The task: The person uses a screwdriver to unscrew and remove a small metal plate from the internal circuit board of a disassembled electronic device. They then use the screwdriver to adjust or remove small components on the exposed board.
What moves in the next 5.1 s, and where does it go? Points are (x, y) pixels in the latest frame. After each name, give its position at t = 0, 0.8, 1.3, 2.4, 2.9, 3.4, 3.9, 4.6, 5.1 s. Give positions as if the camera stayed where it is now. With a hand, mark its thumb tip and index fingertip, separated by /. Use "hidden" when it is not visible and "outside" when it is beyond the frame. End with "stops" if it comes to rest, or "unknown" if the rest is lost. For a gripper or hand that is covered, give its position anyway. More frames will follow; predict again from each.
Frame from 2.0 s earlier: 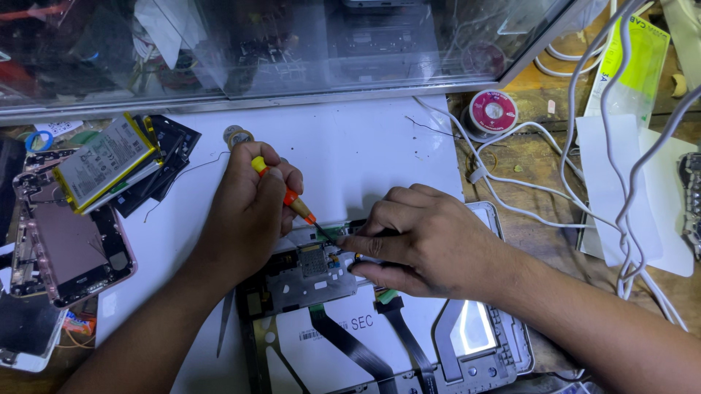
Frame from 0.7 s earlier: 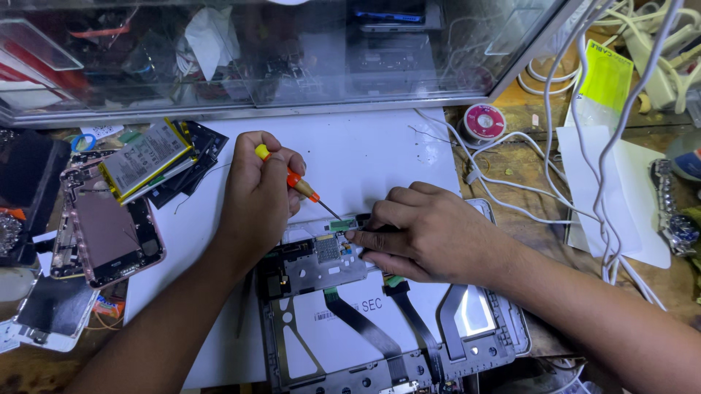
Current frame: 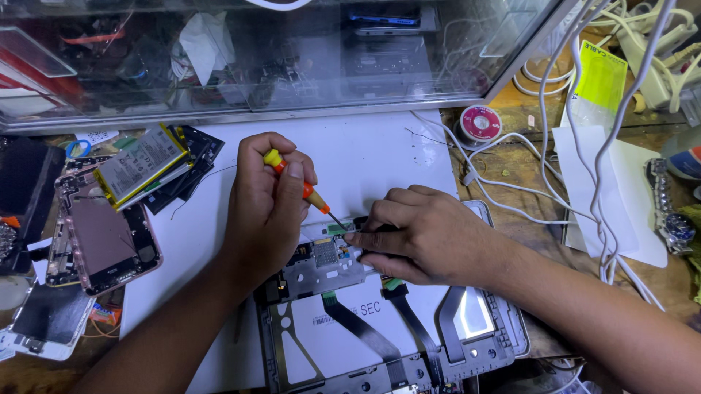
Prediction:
left hand: (298, 166)/(295, 151) (304, 171)/(301, 155) (304, 174)/(299, 156) (318, 192)/(309, 177) (318, 193)/(310, 177) (317, 190)/(309, 176) (317, 188)/(306, 173) (324, 194)/(309, 174) (314, 183)/(302, 161)
right hand: (369, 270)/(353, 242) (370, 270)/(353, 239) (369, 270)/(353, 245) (366, 269)/(352, 244) (366, 268)/(353, 240) (366, 269)/(355, 240) (379, 279)/(345, 252) (391, 311)/(339, 268) (392, 304)/(344, 263)

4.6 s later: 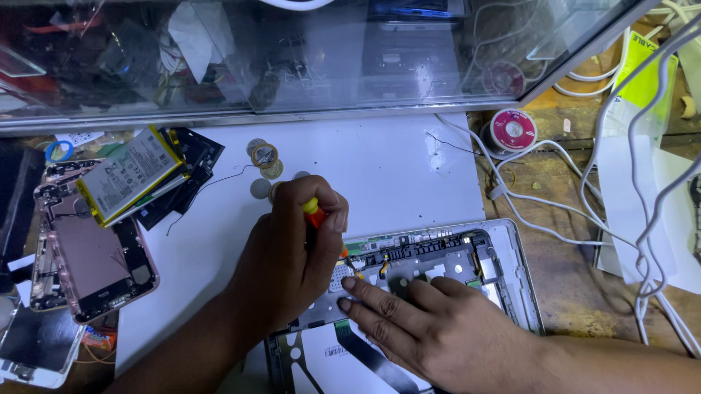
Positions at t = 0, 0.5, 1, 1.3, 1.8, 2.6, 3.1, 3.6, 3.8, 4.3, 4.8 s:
orange and yellow screwdriver: (322, 223) (320, 220) (335, 204) (347, 190) (343, 181) (365, 213) (369, 204) (374, 207) (388, 226) hidden hidden
left hand: (339, 219)/(323, 197) (328, 207)/(315, 182) (346, 198)/(334, 153) (346, 179)/(340, 142) (370, 193)/(330, 129) (381, 218)/(389, 183) (387, 214)/(387, 173) (391, 216)/(393, 175) (399, 242)/(414, 188) (377, 234)/(401, 194) (405, 265)/(410, 216)
right hand: (408, 345)/(353, 298) (408, 337)/(358, 291) (407, 337)/(357, 286) (398, 334)/(363, 283) (395, 322)/(357, 289) (405, 312)/(369, 296) (403, 320)/(373, 299) (404, 321)/(375, 306) (403, 332)/(373, 306) (410, 336)/(375, 303) (407, 339)/(388, 316)

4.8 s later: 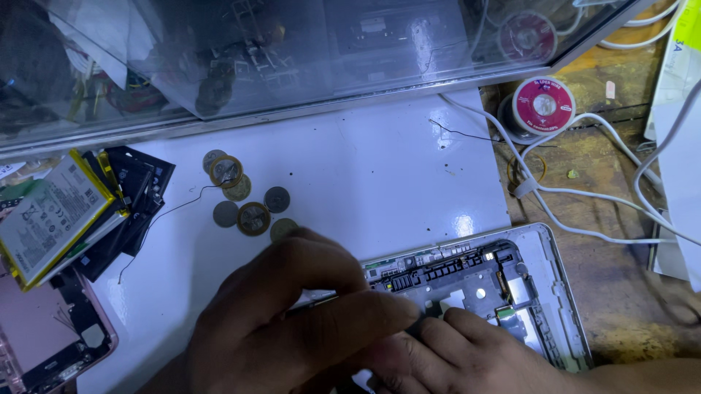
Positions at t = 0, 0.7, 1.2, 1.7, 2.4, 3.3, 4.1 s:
orange and yellow screwdriver: hidden hidden (378, 341) (374, 326) (362, 324) (355, 313) (356, 324)
left hand: (404, 354)/(404, 299) (359, 354)/(411, 327) (383, 326)/(407, 307) (365, 321)/(384, 294) (378, 318)/(377, 290) (357, 303)/(351, 290) (351, 313)/(353, 297)
right hand: (418, 373)/(394, 349) (402, 375)/(378, 333) (389, 330)/(401, 317) (397, 235)/(390, 218) (391, 254)/(385, 235) stops

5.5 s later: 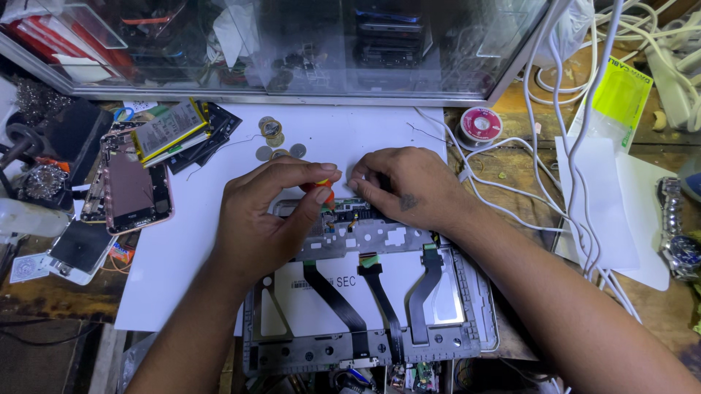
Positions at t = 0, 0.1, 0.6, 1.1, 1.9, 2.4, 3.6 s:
orange and yellow screwdriver: (326, 192) (327, 192) (329, 193) (118, 264) outside hidden (345, 163)
left hand: (321, 194)/(330, 172) (324, 196)/(331, 175) (332, 197)/(328, 178) (62, 247)/(10, 195) (32, 385)/(24, 377) (46, 393)/(43, 387) (352, 188)/(350, 140)
right hand: (357, 186)/(366, 182) (356, 184)/(366, 183) (357, 187)/(367, 183) (357, 186)/(361, 183) (366, 188)/(367, 179) (371, 187)/(373, 179) (371, 190)/(388, 187)

